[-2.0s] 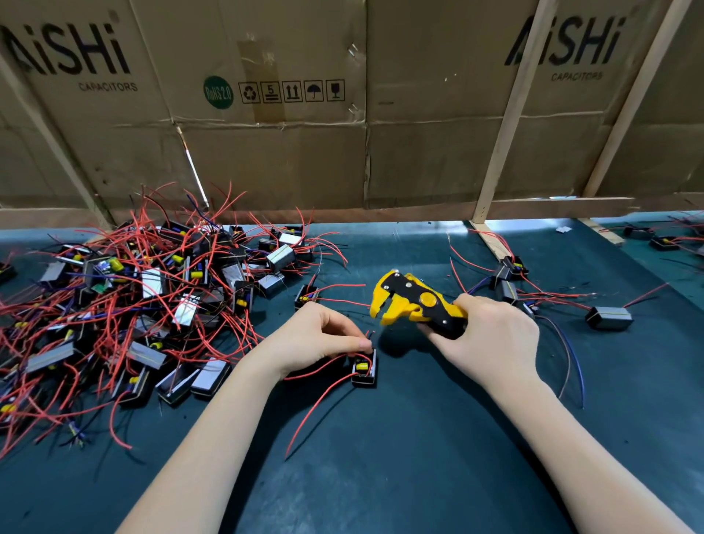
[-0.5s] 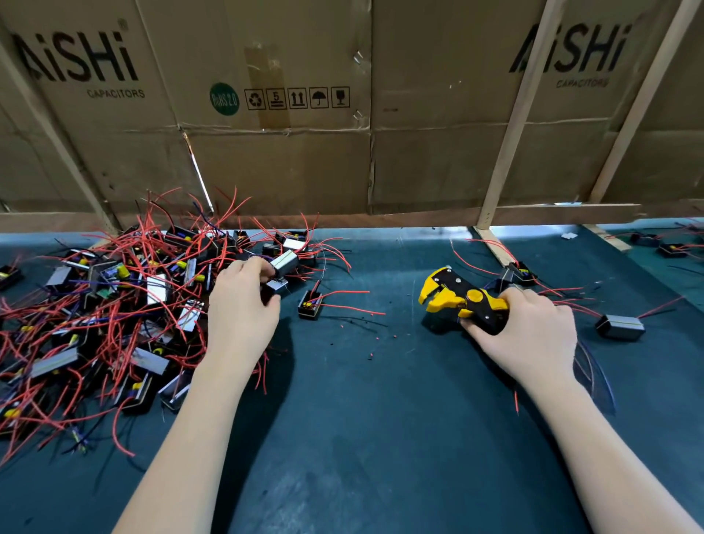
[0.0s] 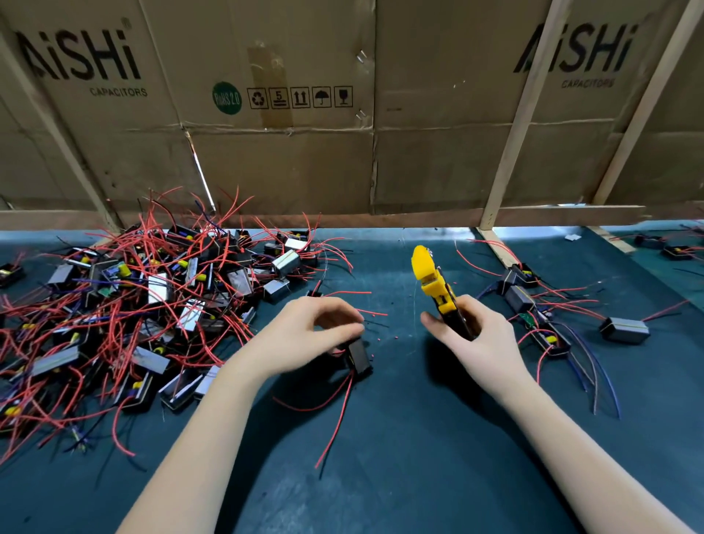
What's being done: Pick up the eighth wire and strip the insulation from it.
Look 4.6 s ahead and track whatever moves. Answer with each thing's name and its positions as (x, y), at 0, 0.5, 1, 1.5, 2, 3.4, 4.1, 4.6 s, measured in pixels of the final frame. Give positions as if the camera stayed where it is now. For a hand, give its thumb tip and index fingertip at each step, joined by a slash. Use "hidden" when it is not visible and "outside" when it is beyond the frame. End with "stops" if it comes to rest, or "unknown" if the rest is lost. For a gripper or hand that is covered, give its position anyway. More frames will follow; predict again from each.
yellow and black wire stripper: (440, 293) (445, 290) (454, 286) (458, 283) (469, 278) (456, 279) (441, 288) (497, 280)
black module with red wires: (357, 356) (365, 359) (393, 377) (386, 376) (373, 243) (389, 252) stops
black module with red wires: (313, 295) (313, 295) (313, 295) (313, 295) hidden (295, 241) (336, 343) (269, 342)
left hand: (356, 328)/(362, 323) (323, 328)/(341, 337) (380, 368)/(381, 357) (365, 363)/(371, 361) (352, 245)/(358, 238) (300, 243)/(292, 231) (362, 335)/(356, 322) (262, 249)/(267, 274)
right hand: (422, 318)/(442, 329) (425, 311)/(444, 324) (437, 309)/(441, 319) (440, 307)/(443, 317) (449, 299)/(452, 316) (441, 302)/(448, 318) (426, 311)/(438, 318) (469, 279)/(465, 316)

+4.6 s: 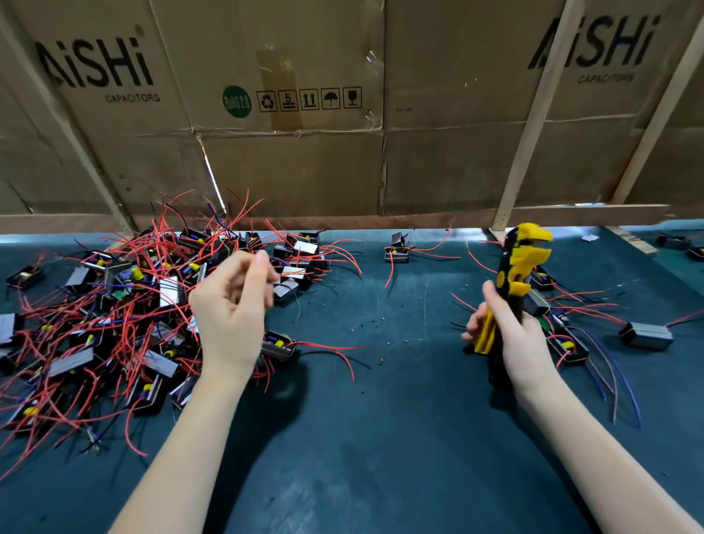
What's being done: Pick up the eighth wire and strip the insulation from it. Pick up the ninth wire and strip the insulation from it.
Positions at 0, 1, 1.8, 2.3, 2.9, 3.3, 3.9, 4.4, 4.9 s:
yellow and black wire stripper: (510, 284) (526, 285) (521, 285) (521, 287) (516, 280) (510, 282) stops
black module with red wires: (277, 347) (364, 257) (316, 377) (370, 342) (370, 238) stops
grey-sided module with red wires: hidden (336, 274) (286, 362) (286, 362) (286, 362) (297, 357) (405, 267) stops
black module with red wires: (286, 291) (286, 291) (286, 291) (286, 291) (286, 291) (286, 291) (296, 253) (305, 215) (363, 352)
left hand: (270, 253)/(275, 278) (370, 218)/(378, 232) (327, 315)/(318, 305) (376, 348)/(380, 326) (338, 312)/(312, 316) (328, 363)/(320, 347) (290, 282)/(284, 258) (314, 218)/(302, 205) (371, 350)/(363, 346)
right hand: (480, 283)/(476, 320) (497, 280)/(489, 316) (492, 282)/(485, 317) (491, 283)/(486, 319) (487, 285)/(481, 317) (477, 286)/(472, 318) stops

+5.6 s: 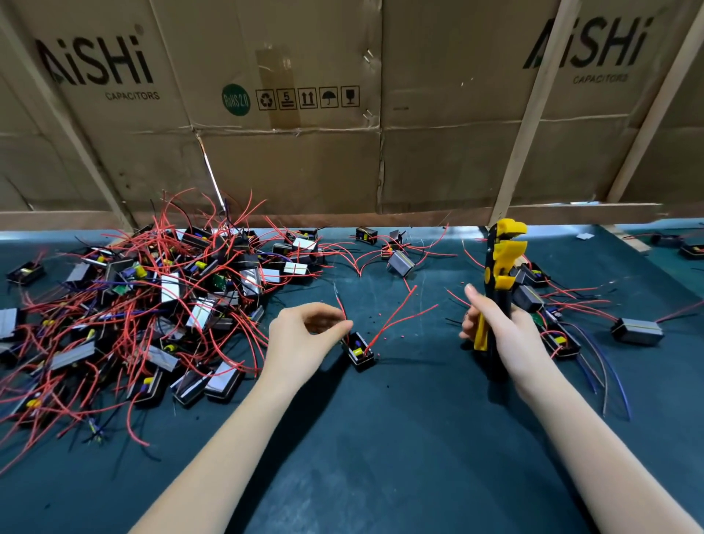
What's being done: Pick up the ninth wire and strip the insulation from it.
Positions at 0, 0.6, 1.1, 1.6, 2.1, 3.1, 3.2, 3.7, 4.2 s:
yellow and black wire stripper: (499, 280) (434, 307) (440, 303) (421, 316) (418, 318) (421, 317) (420, 317) (453, 307) (424, 314)
black module with red wires: (359, 350) (356, 385) (352, 394) (344, 390) (340, 390) (336, 385) (335, 385) (325, 381) (336, 380)
left hand: (349, 324)/(347, 321) (365, 327)/(369, 336) (381, 341)/(381, 355) (375, 338)/(375, 355) (373, 338)/(375, 357) (374, 334)/(377, 354) (373, 334)/(376, 353) (365, 338)/(363, 355) (373, 335)/(372, 348)
right hand: (460, 290)/(467, 315) (432, 331)/(468, 325) (437, 325)/(481, 322) (428, 342)/(465, 322) (430, 346)/(467, 332) (424, 343)/(464, 347) (423, 337)/(463, 342) (450, 325)/(489, 330) (426, 341)/(466, 324)

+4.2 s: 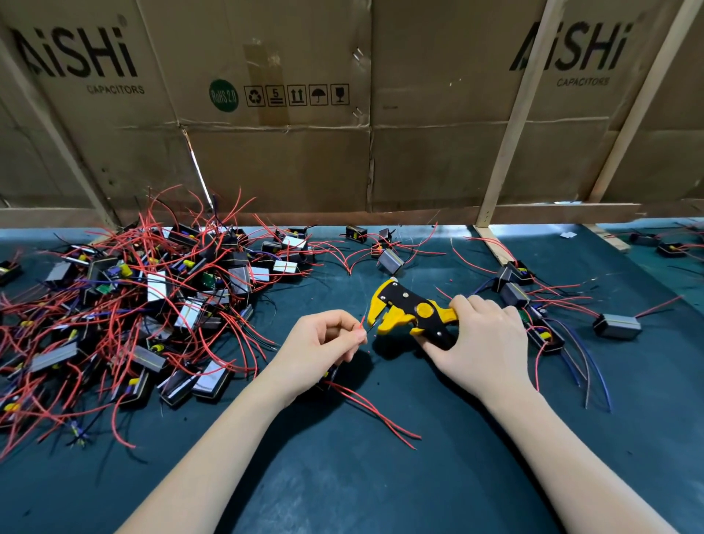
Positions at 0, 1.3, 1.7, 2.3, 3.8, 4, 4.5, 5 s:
yellow and black wire stripper: (414, 312) (405, 320) (400, 313) (385, 292) (396, 299) (398, 299) (396, 300) (397, 305)
black module with red wires: (327, 378) (325, 379) (330, 381) (324, 356) (321, 360) stops
left hand: (363, 332)/(362, 345) (359, 330)/(360, 342) (364, 309)/(363, 342) (339, 308)/(339, 325) (347, 309)/(353, 324) (348, 310)/(354, 326) (347, 312)/(350, 328) (347, 316)/(349, 332)
right hand: (416, 337)/(455, 321) (409, 336)/(447, 336) (405, 345)/(443, 326) (419, 351)/(449, 300) (422, 348)/(452, 315) (425, 348)/(454, 318) (422, 346)/(452, 321) (419, 346)/(450, 329)

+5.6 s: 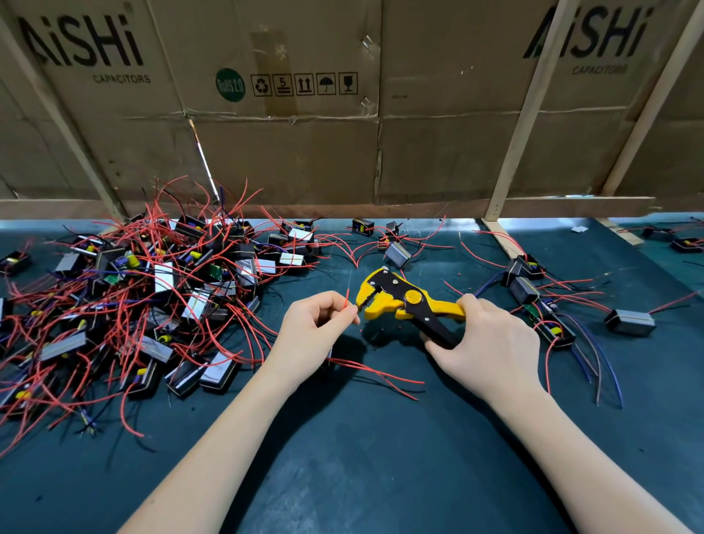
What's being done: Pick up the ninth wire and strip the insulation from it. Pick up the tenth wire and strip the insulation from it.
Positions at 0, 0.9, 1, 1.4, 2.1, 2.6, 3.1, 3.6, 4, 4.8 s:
yellow and black wire stripper: (405, 298) (407, 295) (407, 295) (421, 291) (407, 293) (408, 295) (453, 265) (480, 250) (490, 248) (510, 238)
black module with red wires: (327, 358) (328, 362) (328, 362) (326, 361) (331, 362) (330, 363) (330, 365) (361, 348) (338, 364) (438, 281)
left hand: (352, 308)/(355, 326) (355, 311)/(356, 329) (355, 311)/(356, 329) (355, 310)/(357, 329) (357, 312)/(359, 330) (359, 312)/(359, 331) (358, 316)/(359, 332) (395, 295)/(399, 308) (394, 310)/(400, 324) (346, 257)/(331, 239)
right hand: (424, 337)/(459, 318) (429, 332)/(464, 332) (430, 330)/(462, 332) (439, 326)/(478, 302) (424, 328)/(463, 304) (434, 338)/(471, 334) (456, 300)/(500, 288) (476, 288)/(524, 273) (482, 286)/(529, 274) (484, 278)/(521, 272)

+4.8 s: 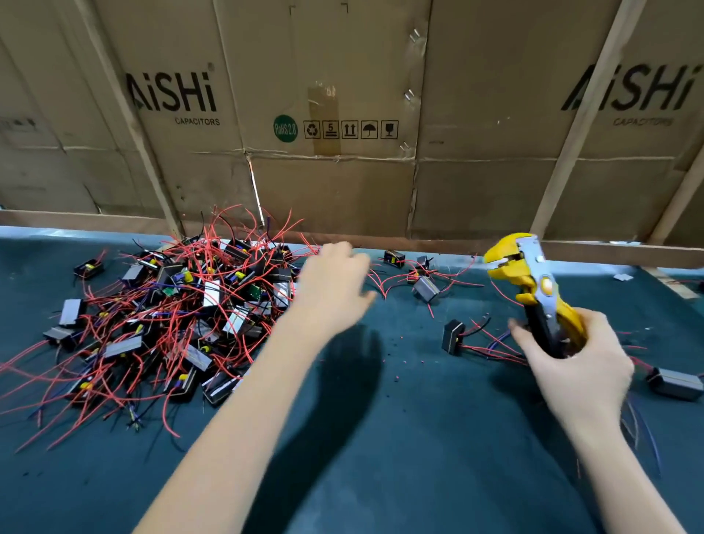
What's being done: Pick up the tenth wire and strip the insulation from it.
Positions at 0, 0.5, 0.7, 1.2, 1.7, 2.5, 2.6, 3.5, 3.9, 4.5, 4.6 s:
yellow and black wire stripper: (539, 284) (479, 308) (490, 303) (515, 297) (501, 303) (477, 308) (472, 311) (433, 330) (427, 331) stops
black module with red wires: hidden hidden hidden (265, 309) (380, 334) (365, 378) (366, 379) (373, 382) stops
left hand: (375, 288)/(362, 270) (260, 291)/(245, 307) (243, 304)/(241, 308) (260, 316)/(263, 314) (371, 329)/(371, 317) (370, 349)/(374, 353) (372, 349)/(374, 353) (378, 340)/(378, 345) stops
right hand: (510, 321)/(549, 319) (466, 345)/(484, 341) (471, 336)/(486, 338) (489, 312)/(482, 324) (471, 327)/(464, 334) (470, 349)/(509, 333) (471, 352)/(509, 337) (451, 373)/(477, 345) (448, 376)/(475, 347) (447, 377)/(478, 362) (447, 378)/(479, 363)

